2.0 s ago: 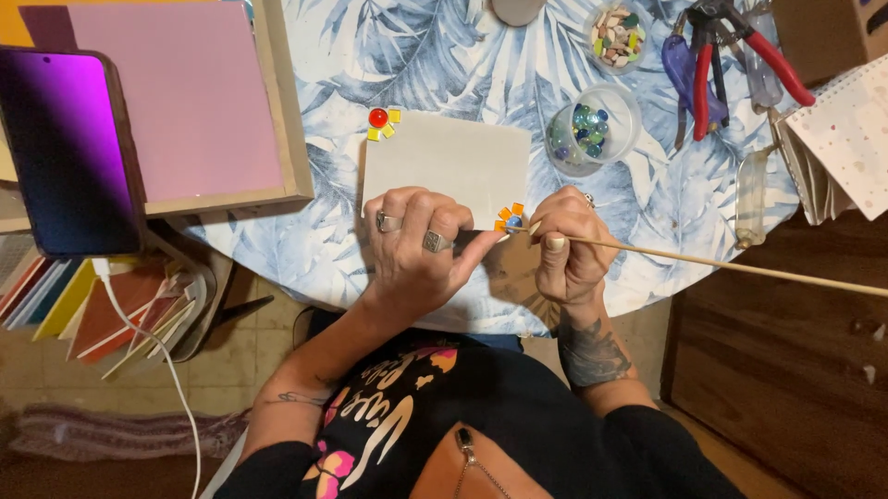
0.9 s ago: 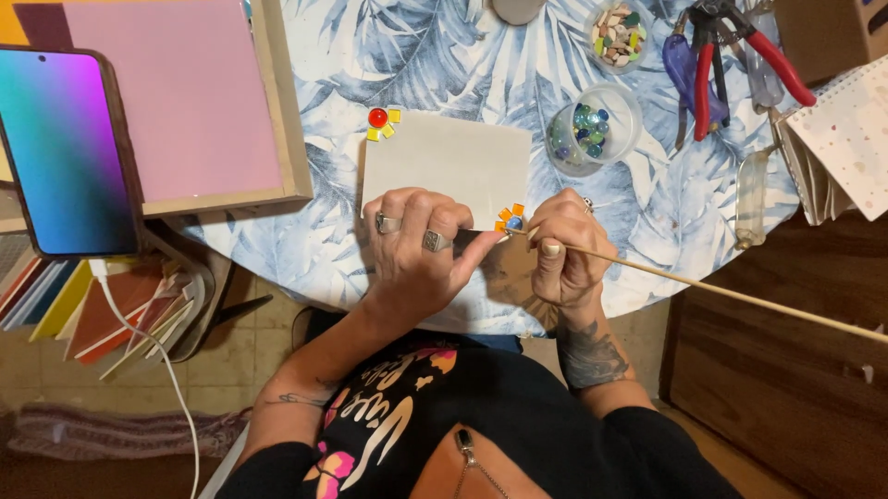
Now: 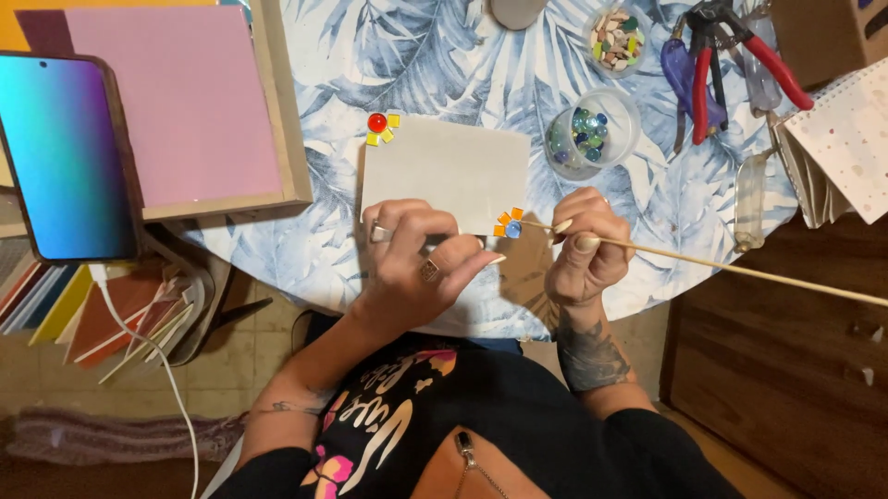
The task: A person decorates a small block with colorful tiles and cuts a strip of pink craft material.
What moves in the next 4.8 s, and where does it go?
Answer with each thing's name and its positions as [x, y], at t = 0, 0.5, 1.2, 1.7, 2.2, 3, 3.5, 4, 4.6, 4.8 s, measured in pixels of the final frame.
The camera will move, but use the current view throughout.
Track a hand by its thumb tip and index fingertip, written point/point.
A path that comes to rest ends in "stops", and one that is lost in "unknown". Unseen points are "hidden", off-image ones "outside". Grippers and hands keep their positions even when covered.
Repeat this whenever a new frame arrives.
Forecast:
left hand: [495, 254]/[468, 250] [519, 267]/[489, 209] [515, 257]/[490, 212] [510, 254]/[500, 204] stops
right hand: [591, 238]/[560, 230] [575, 228]/[546, 225] [568, 229]/[540, 226] [566, 228]/[540, 224] [564, 228]/[537, 225] [582, 232]/[553, 228] [579, 222]/[550, 219] stops

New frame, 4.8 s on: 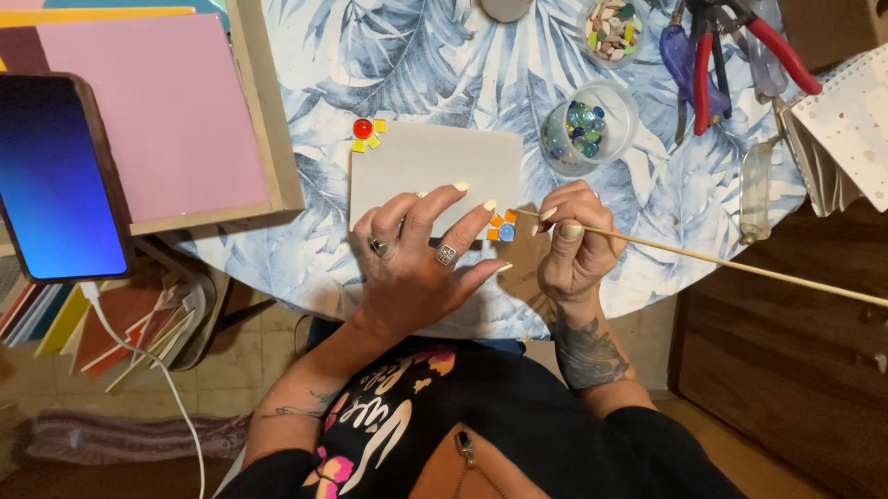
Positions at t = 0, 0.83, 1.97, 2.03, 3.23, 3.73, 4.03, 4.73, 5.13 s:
long wooden skewer: [702, 256] [701, 265] [723, 255] [722, 255] [711, 263] [707, 260] stops
left hand: [508, 260]/[491, 208] [508, 259]/[491, 206] [535, 270]/[509, 222] [535, 269]/[508, 221] [528, 272]/[489, 196] [524, 269]/[486, 211] [523, 269]/[486, 220] stops
right hand: [571, 224]/[543, 217] [571, 229]/[543, 223] [593, 224]/[558, 221] [590, 224]/[556, 221] [579, 229]/[546, 226] stops

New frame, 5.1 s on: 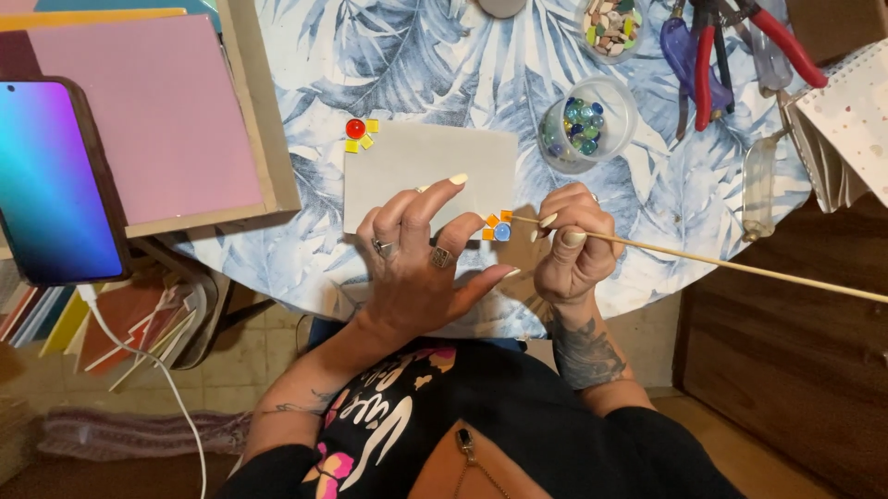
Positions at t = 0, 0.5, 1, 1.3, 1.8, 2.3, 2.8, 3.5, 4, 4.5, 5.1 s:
long wooden skewer: [699, 258] [699, 255] [706, 244] [689, 167] [684, 151] [686, 151] [685, 154] [710, 188] [689, 115] [603, 120] [524, 192]
left hand: [514, 269]/[479, 224] [510, 270]/[478, 225] [432, 283]/[389, 260] [471, 307]/[461, 267] [492, 290]/[476, 240] [496, 288]/[478, 236] [499, 288]/[478, 237] [436, 278]/[445, 293] [409, 344]/[408, 277] [371, 277]/[307, 158] [362, 263]/[316, 132]
right hand: [578, 231]/[545, 224] [578, 231]/[545, 224] [589, 227]/[554, 221] [563, 190]/[528, 197] [559, 189]/[525, 201] [555, 190]/[524, 202] [553, 193]/[521, 205] [627, 195]/[582, 199] [582, 195]/[573, 206] [453, 153]/[447, 144] [353, 164]/[356, 163]

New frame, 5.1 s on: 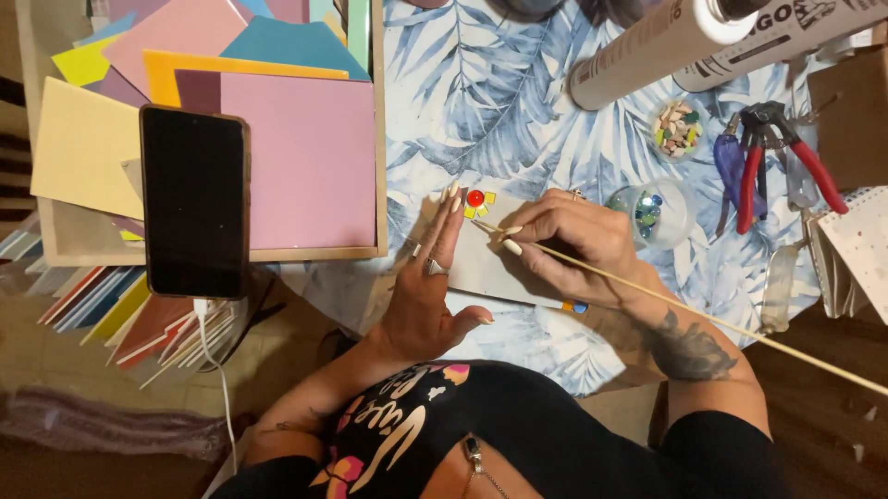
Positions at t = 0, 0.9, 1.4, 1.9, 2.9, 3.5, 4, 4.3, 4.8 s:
long wooden skewer: [666, 301] [659, 291] [671, 240] [670, 248] [663, 263] [659, 265] [656, 264] [658, 266] [666, 249]
right hand: [502, 242]/[506, 242] [509, 240]/[509, 237] [514, 224]/[507, 226] [503, 220]/[499, 226] [497, 220]/[494, 226] [492, 217]/[493, 226] [490, 217]/[491, 226] [491, 215]/[492, 224] [513, 219]/[509, 231]

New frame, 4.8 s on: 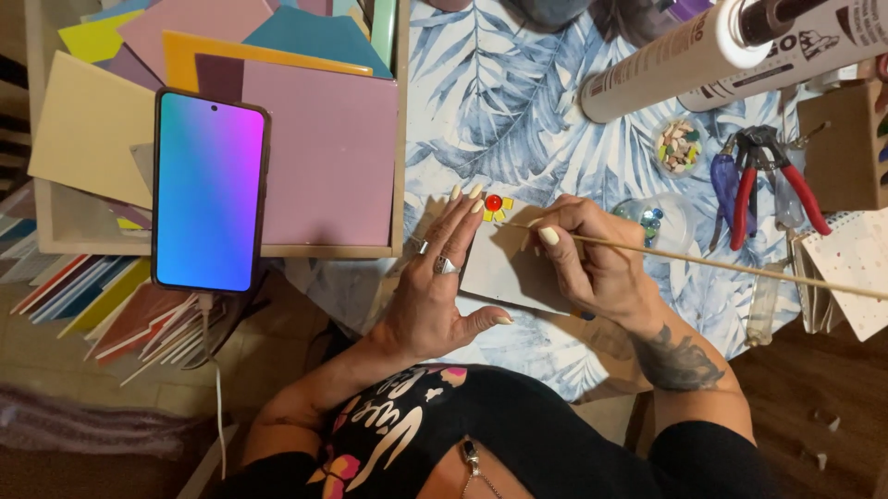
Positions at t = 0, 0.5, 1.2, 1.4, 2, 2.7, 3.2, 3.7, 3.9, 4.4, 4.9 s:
long wooden skewer: [691, 259] [693, 258] [698, 250] [699, 251] [702, 226] [698, 215] [697, 216] [696, 228] [696, 229] [695, 235] [757, 228]
right hand: [539, 224]/[532, 235] [539, 223]/[532, 233] [548, 217]/[543, 234] [560, 205]/[549, 220] [553, 199]/[543, 203] [550, 196]/[543, 205] [547, 195]/[541, 207] [548, 193]/[538, 205] [547, 196]/[537, 208] [537, 194]/[528, 206] [680, 199]/[660, 204]

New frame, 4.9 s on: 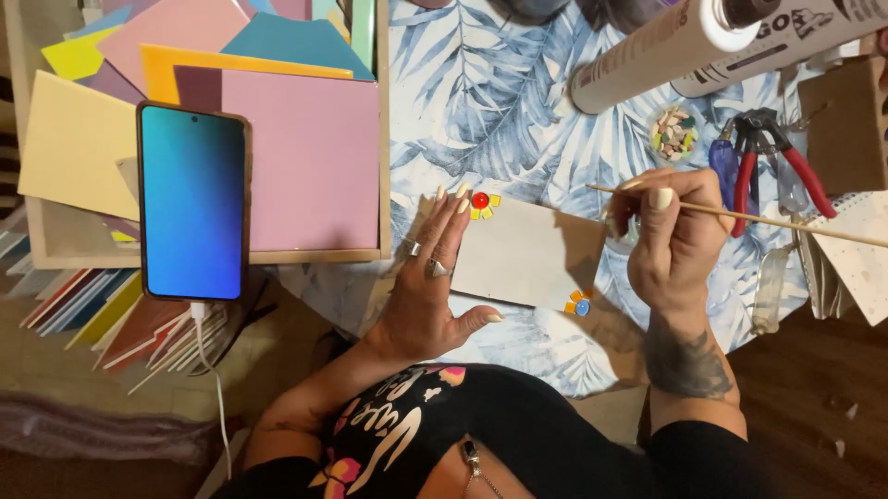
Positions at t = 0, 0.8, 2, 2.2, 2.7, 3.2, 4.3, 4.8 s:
long wooden skewer: [742, 216] [808, 209] [677, 279] stops
small clear cup of mixed tiles: [673, 133] [673, 133] [673, 133] [680, 130] [723, 156] [665, 212] hidden hidden
left hand: [502, 318]/[466, 211] [468, 323]/[453, 315] [460, 378]/[466, 316] [460, 366]/[458, 323] [474, 368]/[467, 320] [487, 351]/[483, 315] [495, 341]/[485, 308] [549, 358]/[551, 343]
right hand: [662, 189]/[644, 196] [698, 284]/[675, 303] [677, 156]/[728, 121] [660, 161]/[727, 104] [706, 185]/[763, 128] [659, 258]/[691, 181] unknown

